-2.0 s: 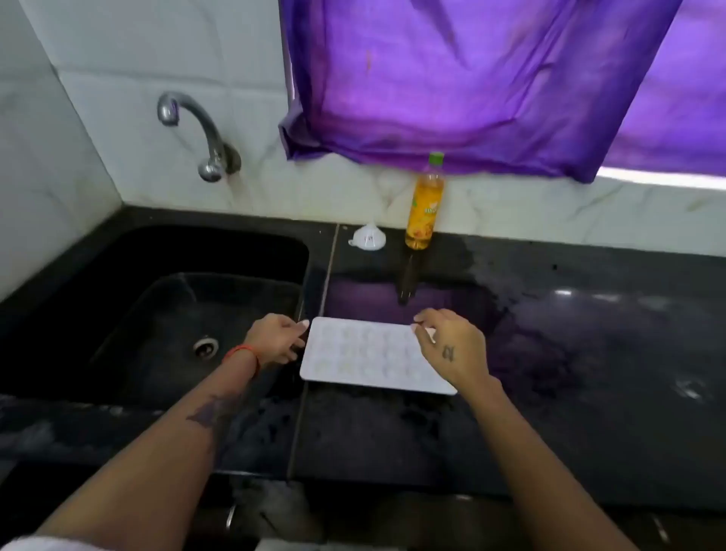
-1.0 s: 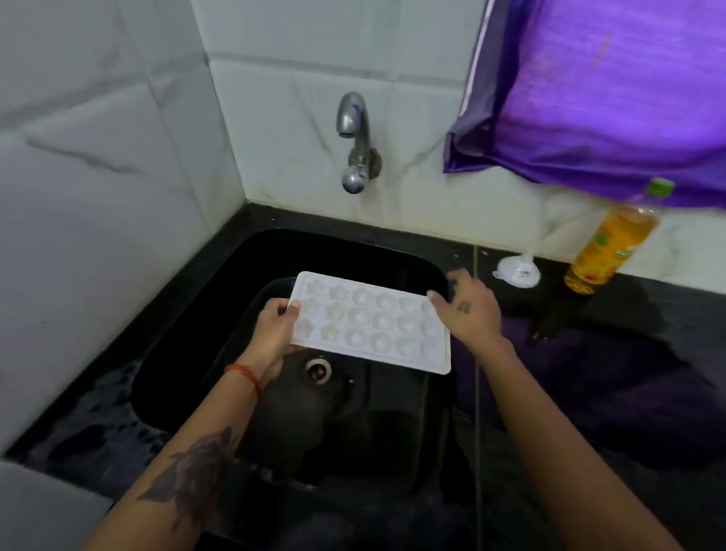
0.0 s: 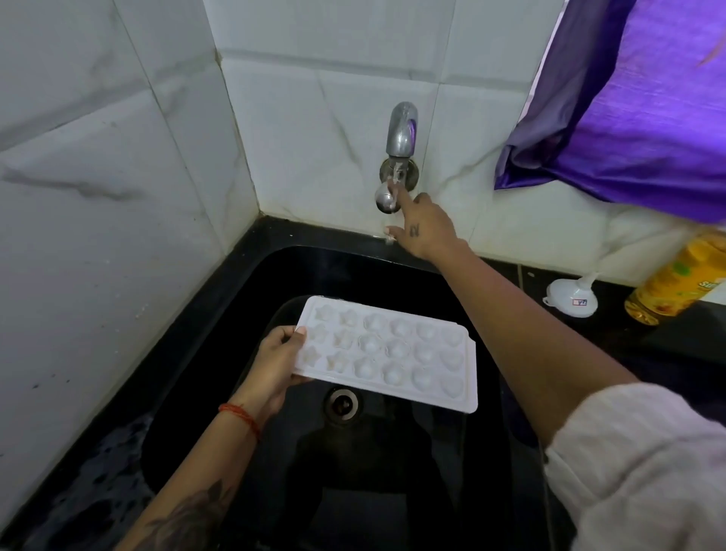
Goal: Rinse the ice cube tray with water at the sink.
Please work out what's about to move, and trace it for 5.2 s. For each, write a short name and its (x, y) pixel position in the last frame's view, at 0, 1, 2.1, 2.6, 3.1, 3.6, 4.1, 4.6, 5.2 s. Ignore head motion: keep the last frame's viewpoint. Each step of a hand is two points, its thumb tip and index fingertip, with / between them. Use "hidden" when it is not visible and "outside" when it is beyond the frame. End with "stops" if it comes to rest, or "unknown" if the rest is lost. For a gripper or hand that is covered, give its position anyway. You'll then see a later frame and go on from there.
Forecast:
white ice cube tray: (385, 352) (380, 364) (405, 292) (379, 283) (437, 297) (326, 295) (384, 276) (415, 307) (402, 293)
left hand: (302, 326)/(311, 334) (304, 318)/(313, 319) (331, 300)/(333, 275) (319, 328)/(332, 313) (380, 287)/(378, 269) (259, 306)/(259, 287) (327, 305)/(332, 303) (334, 278)/(339, 279) (327, 282)/(337, 266)
right hand: (388, 226)/(393, 181) (436, 345)/(429, 349) (479, 313)/(473, 312) (435, 270)/(445, 248) (499, 341)/(496, 325) (391, 305)/(400, 293) (448, 277)/(457, 251) (492, 302)/(483, 295) (462, 294)/(476, 276)

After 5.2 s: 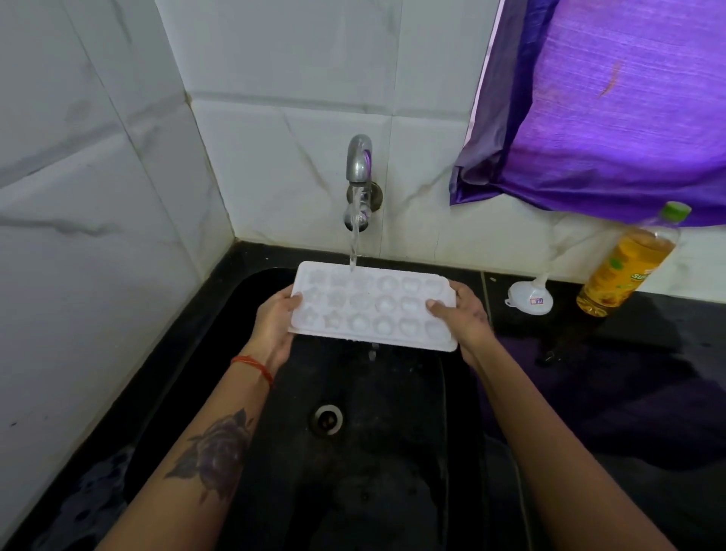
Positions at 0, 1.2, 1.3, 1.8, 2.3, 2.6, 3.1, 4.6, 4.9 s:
white ice cube tray: (373, 304) (397, 301) (385, 302) (346, 305) (351, 315) (341, 318) (342, 320) (361, 314) (364, 338)
left hand: (303, 299)/(311, 284) (336, 287)/(342, 269) (326, 286)/(331, 266) (275, 317)/(280, 305) (278, 311)/(284, 300) (266, 319)/(272, 308) (267, 326)/(274, 315) (285, 354)/(267, 315) (292, 372)/(274, 328)
right hand: (428, 301)/(440, 283) (449, 303)/(454, 297) (439, 306)/(442, 300) (394, 278)/(404, 271) (337, 200)/(349, 221) (344, 205)/(347, 216) (396, 320)/(402, 320) (449, 328)/(436, 295) (450, 353)/(436, 321)

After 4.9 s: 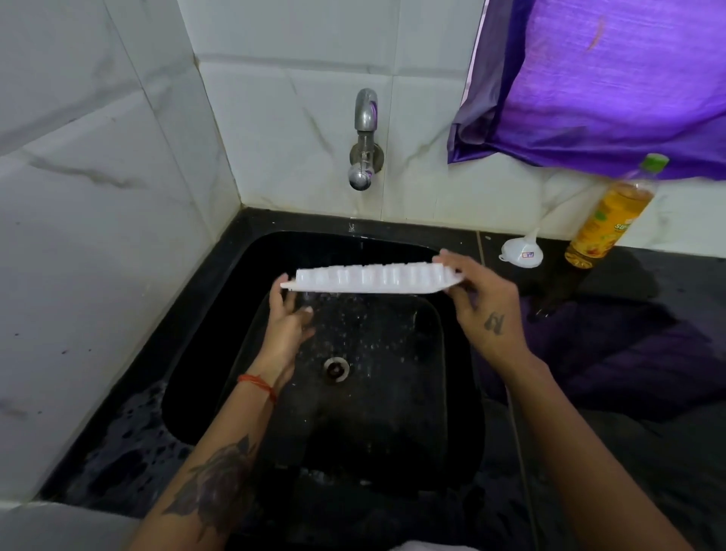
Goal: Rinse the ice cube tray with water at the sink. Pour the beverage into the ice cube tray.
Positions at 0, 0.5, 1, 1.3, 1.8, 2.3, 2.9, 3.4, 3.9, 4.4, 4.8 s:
white ice cube tray: (372, 278) (364, 303) (452, 340) (587, 390) (622, 417) stops
bottle of orange drink: (611, 218) (611, 218) (611, 218) (611, 218) (611, 218) (611, 218) (625, 225) (691, 309) (717, 314) (700, 314) (713, 316)
green bottle cap: (655, 164) (655, 164) (655, 164) (655, 164) (655, 164) (655, 164) (671, 171) outside outside stops
left hand: (308, 311)/(290, 274) (311, 334)/(281, 293) (379, 335)/(366, 310) (510, 376)/(497, 342) (543, 379)/(529, 361) (588, 346)/(555, 303) (586, 347)/(553, 304) (593, 342)/(561, 302) outside/(692, 241) outside/(710, 265) outside
right hand: (450, 284)/(437, 257) (435, 313)/(428, 288) (528, 337)/(536, 327) (669, 402)/(666, 398) (711, 424)/(704, 418) (640, 251)/(646, 235) (615, 224)/(643, 210) (677, 304)/(718, 283) outside outside outside

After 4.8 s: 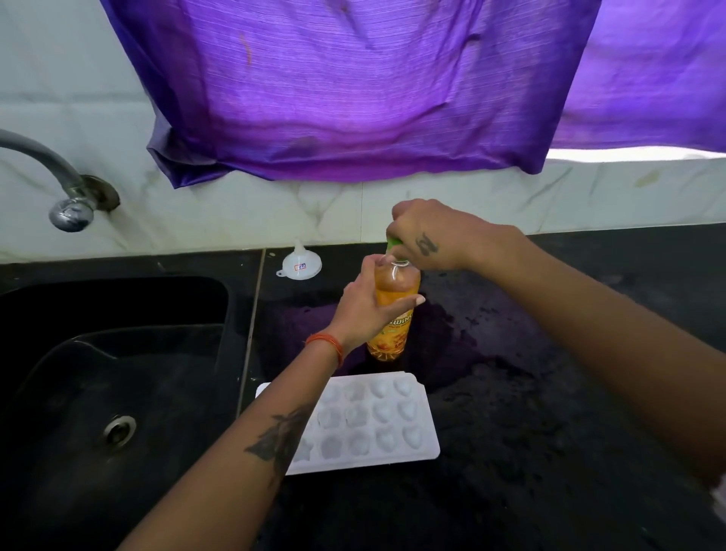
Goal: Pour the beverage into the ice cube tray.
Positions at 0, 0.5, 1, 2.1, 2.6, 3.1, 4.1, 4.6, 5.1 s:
green bottle cap: (395, 242) (398, 248) (397, 245) (398, 246) (409, 205) (429, 360) hidden hidden (415, 368)
small white funnel: (301, 264) (301, 264) (301, 264) (301, 264) (301, 264) (301, 264) (299, 266) (276, 276) (255, 341)
left hand: (425, 298)/(393, 262) (419, 301)/(391, 261) (424, 301)/(392, 260) (421, 303)/(393, 263) (421, 305)/(391, 255) (370, 339)/(365, 323) (295, 244)/(296, 246) (282, 302)/(260, 254) (260, 342)/(240, 337)
right hand: (385, 247)/(392, 243) (393, 250)/(382, 236) (385, 251)/(374, 229) (400, 259)/(370, 243) (405, 223)/(391, 196) (415, 376)/(417, 346) (361, 318)/(395, 276) (363, 317)/(399, 269) (358, 326)/(388, 269)

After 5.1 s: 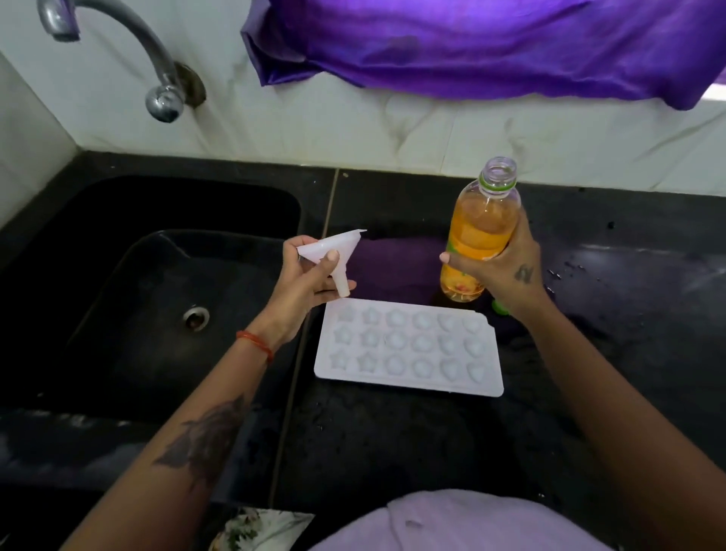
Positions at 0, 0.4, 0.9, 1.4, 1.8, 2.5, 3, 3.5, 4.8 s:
bottle of orange drink: (479, 235) (473, 246) (463, 253) (435, 261) (437, 264) (439, 264) (447, 263) (473, 274) (471, 278)
small white funnel: (335, 255) (343, 283) (348, 294) (343, 298) (343, 297) (344, 298) (347, 288) (379, 293) (377, 300)
left hand: (344, 254)/(322, 246) (347, 298)/(327, 289) (365, 319)/(337, 299) (361, 321)/(324, 267) (359, 321)/(327, 266) (358, 324)/(330, 269) (352, 314)/(330, 257) (378, 317)/(363, 265) (371, 323)/(365, 264)
right hand: (444, 254)/(490, 197) (438, 275)/(480, 213) (433, 284)/(468, 220) (420, 290)/(428, 229) (428, 289)/(419, 234) (433, 284)/(417, 233) (439, 293)/(437, 233) (467, 295)/(461, 239) (461, 293)/(449, 241)

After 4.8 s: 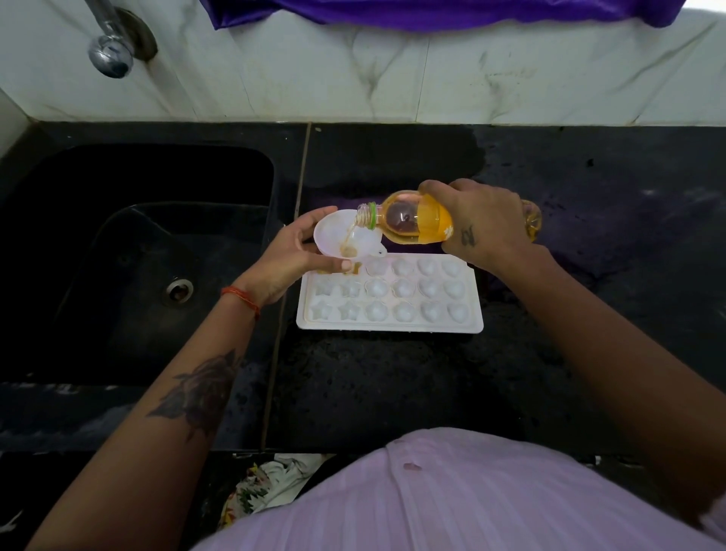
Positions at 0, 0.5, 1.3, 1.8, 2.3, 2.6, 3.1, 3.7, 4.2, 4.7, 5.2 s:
bottle of orange drink: (447, 218) (461, 216) (484, 226) (476, 222) (506, 224) (516, 231) (509, 230) (539, 234) (546, 237) (548, 231) (576, 242)
small white funnel: (347, 236) (366, 228) (377, 240) (378, 236) (404, 233) (407, 239) (404, 236) (430, 234) (435, 235) (446, 227) (461, 235)
left hand: (349, 269)/(340, 212) (367, 264)/(359, 207) (377, 275)/(370, 217) (374, 271)/(371, 214) (400, 266)/(397, 211) (403, 272)/(401, 217) (401, 268)/(400, 214) (426, 267)/(423, 214) (431, 269)/(428, 213) (440, 260)/(438, 206) (457, 267)/(453, 213)
right hand: (438, 234)/(423, 181) (455, 246)/(452, 183) (469, 241)/(460, 189) (461, 249)/(462, 188) (488, 248)/(491, 187) (503, 246)/(493, 195) (494, 249)/(493, 192) (526, 246)/(518, 193) (532, 248)/(527, 194) (532, 253)/(538, 195) (555, 251)/(555, 197)

